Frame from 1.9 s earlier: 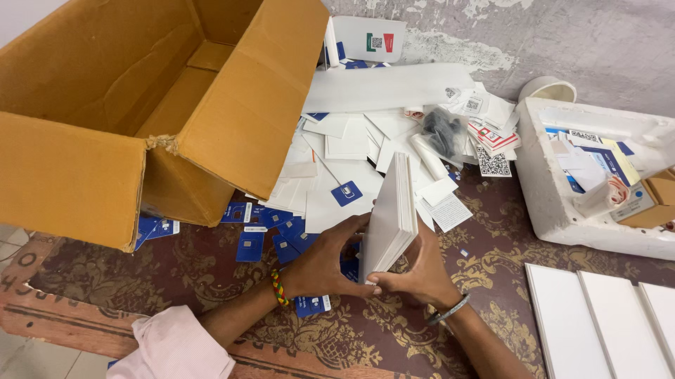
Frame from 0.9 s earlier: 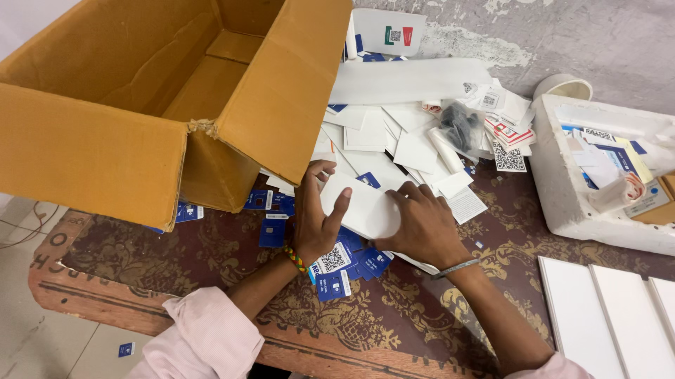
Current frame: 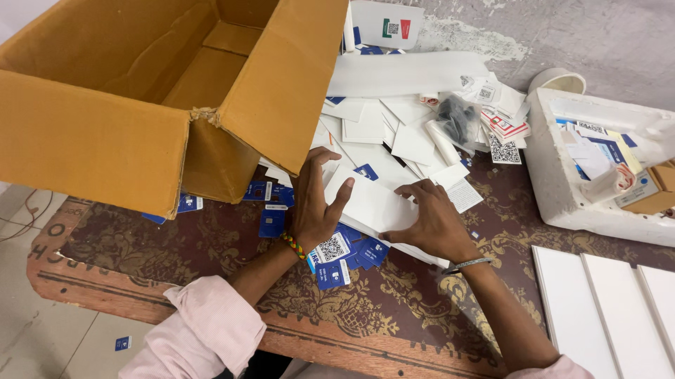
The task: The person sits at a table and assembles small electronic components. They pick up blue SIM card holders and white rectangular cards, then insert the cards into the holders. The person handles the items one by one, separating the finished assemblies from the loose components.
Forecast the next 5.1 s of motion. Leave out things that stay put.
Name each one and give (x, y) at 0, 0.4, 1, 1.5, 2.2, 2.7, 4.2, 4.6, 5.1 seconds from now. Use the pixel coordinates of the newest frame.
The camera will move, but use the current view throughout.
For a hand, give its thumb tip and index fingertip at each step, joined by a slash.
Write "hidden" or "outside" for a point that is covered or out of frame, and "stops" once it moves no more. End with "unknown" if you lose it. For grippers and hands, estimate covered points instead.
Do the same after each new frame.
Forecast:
thin bundle of long white cards: (374, 205) (376, 209) (376, 185) (457, 181) (666, 277) (626, 326) (637, 336) (633, 327) (633, 327)
left hand: (352, 180)/(336, 156) (353, 180)/(337, 156) (351, 182)/(330, 152) (362, 191)/(342, 158) (368, 193)/(349, 162) (368, 196)/(349, 165) (369, 194)/(353, 168) (377, 240)/(369, 189) (376, 247)/(372, 188)
right hand: (384, 242)/(402, 193) (385, 246)/(402, 196) (388, 232)/(410, 176) (406, 220)/(444, 161) (626, 302)/outside (593, 322)/(644, 315) (587, 276)/(591, 249) (478, 248)/(493, 210) (393, 251)/(405, 204)

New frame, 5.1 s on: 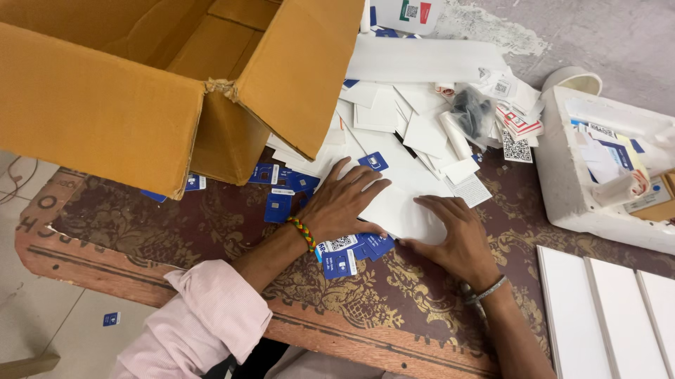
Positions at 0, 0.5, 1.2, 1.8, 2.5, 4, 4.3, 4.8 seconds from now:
stack of long white cards: (387, 208) (393, 208) (396, 215) (396, 215) (396, 215) (396, 207) (389, 209) (406, 208)
thin bundle of long white cards: (390, 205) (395, 206) (484, 158) (542, 210) (573, 325) stops
left hand: (385, 241)/(385, 181) (386, 238)/(389, 179) (409, 245)/(409, 226) (403, 242)/(411, 196) (399, 245)/(409, 199) (378, 233)/(378, 169) (379, 241)/(380, 174) (390, 234)/(384, 150)
right hand: (403, 246)/(418, 199) (409, 241)/(425, 196) (444, 222)/(488, 169) (534, 296)/(585, 252) (551, 358)/(600, 362) (418, 247)/(434, 192) (400, 252)/(420, 196) (415, 252)/(435, 202)

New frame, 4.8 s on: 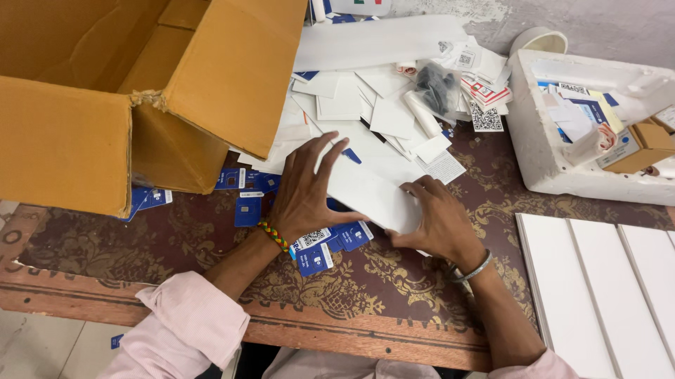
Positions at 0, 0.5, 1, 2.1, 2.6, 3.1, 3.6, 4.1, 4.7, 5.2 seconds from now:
stack of long white cards: (371, 196) (417, 168) (420, 173) outside outside outside outside outside outside hidden
single long white card: (385, 166) (385, 166) (385, 166) (385, 166) (385, 166) (385, 166) (385, 166) (385, 166) (385, 166) (370, 177)
blue SIM card holder: hidden (371, 197) (371, 197) (371, 197) (371, 197) (371, 197) (371, 197) (371, 197) (354, 188) (335, 178)
left hand: (364, 222)/(344, 140) (381, 257)/(387, 195) (384, 255)/(390, 186) (377, 229)/(374, 167) (378, 233)/(375, 172) (377, 232)/(373, 175) (376, 231)/(374, 175) (376, 230)/(382, 184) (370, 230)/(374, 194) (346, 202)/(327, 156)
right hand: (393, 237)/(408, 185) (397, 239)/(408, 168) (385, 243)/(402, 173) outside outside outside outside (669, 231)/outside (667, 234)/outside (490, 202)/(495, 168)

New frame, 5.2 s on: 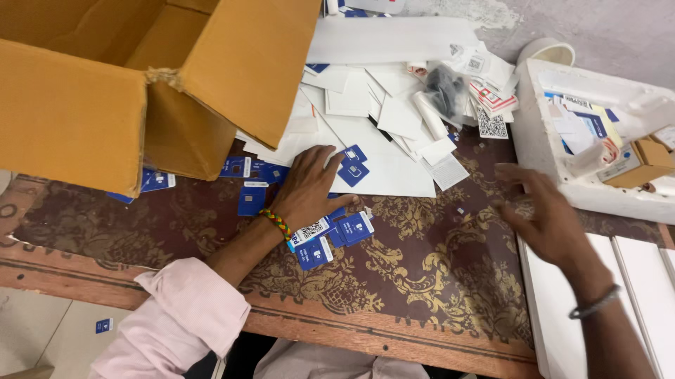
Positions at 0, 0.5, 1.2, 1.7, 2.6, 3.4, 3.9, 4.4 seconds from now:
single long white card: (380, 176) (387, 190) (394, 159) stops
blue SIM card holder: (353, 156) (353, 156) (353, 156) (353, 156) (353, 156) (353, 156) (353, 156) (369, 213)
blue SIM card holder: (352, 173) (342, 184) (342, 184) (346, 195) (363, 217) hidden hidden hidden
left hand: (354, 199)/(339, 152) (353, 216)/(355, 152) (335, 161)/(343, 152) (355, 207)/(354, 195) (368, 244)/(371, 216) (360, 210)/(358, 185) (360, 209)/(360, 181) (367, 227)/(364, 199)
right hand: (497, 208)/(505, 175) (376, 219)/(398, 165) (415, 177)/(410, 165) (411, 188)/(406, 165) (406, 193)/(406, 167) (403, 197)/(404, 171) (390, 192)/(389, 183) (396, 187)/(398, 183)

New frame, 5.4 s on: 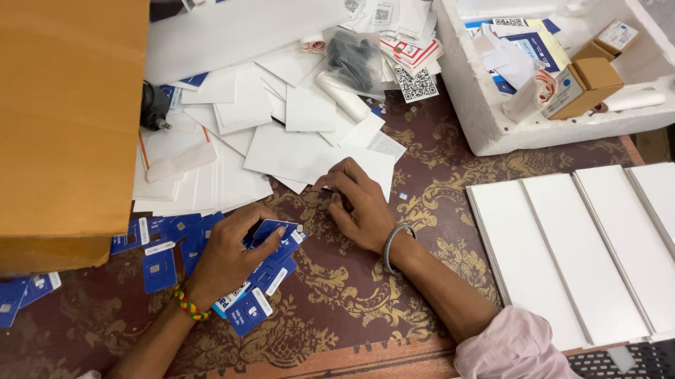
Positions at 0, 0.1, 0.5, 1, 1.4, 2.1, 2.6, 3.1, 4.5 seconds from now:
blue SIM card holder: (274, 233) (274, 225) (289, 214) (301, 221) (292, 230) (298, 237) (279, 227) (245, 241) (260, 238)
left hand: (281, 231)/(272, 226) (279, 231)/(272, 227) (283, 234)/(274, 223) (282, 230)/(283, 199) (281, 227)/(280, 197) (311, 229)/(309, 190) (309, 212)/(311, 190) (289, 208)/(290, 200) (291, 216)/(289, 208)
right hand: (334, 202)/(320, 185) (331, 202)/(318, 187) (325, 209)/(316, 195) (324, 218)/(314, 203) (327, 212)/(314, 203) (325, 202)/(318, 199) (330, 188)/(328, 183) (320, 208)/(319, 195) (327, 222)/(312, 212)

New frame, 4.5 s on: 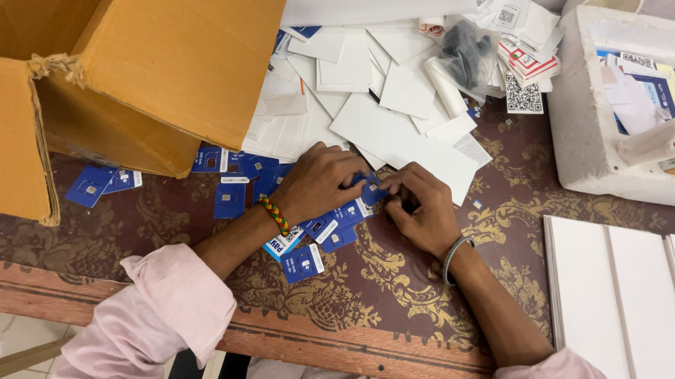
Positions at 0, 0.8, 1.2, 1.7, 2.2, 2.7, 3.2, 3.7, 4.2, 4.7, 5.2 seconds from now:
blue SIM card holder: (369, 189) (371, 188) (381, 195) (376, 190) (365, 195) (381, 164) (370, 169) stops
left hand: (363, 185)/(363, 176) (371, 206)/(369, 179) (368, 211)/(375, 181) (368, 214)/(374, 175) (359, 218)/(367, 178) (370, 173)/(373, 165) (371, 181)/(380, 157) (374, 177)/(371, 173) (373, 176)/(361, 177) (371, 179)/(367, 174) (367, 181)/(363, 181)
right hand: (395, 201)/(384, 187) (412, 178)/(414, 168) (398, 182)/(398, 171) (399, 183)/(398, 168) (398, 184)/(392, 169) (406, 174)/(400, 163) (395, 183)/(393, 172) (392, 183)/(391, 172) (391, 182)/(390, 172) (386, 184)/(385, 171) (387, 179)/(380, 179)

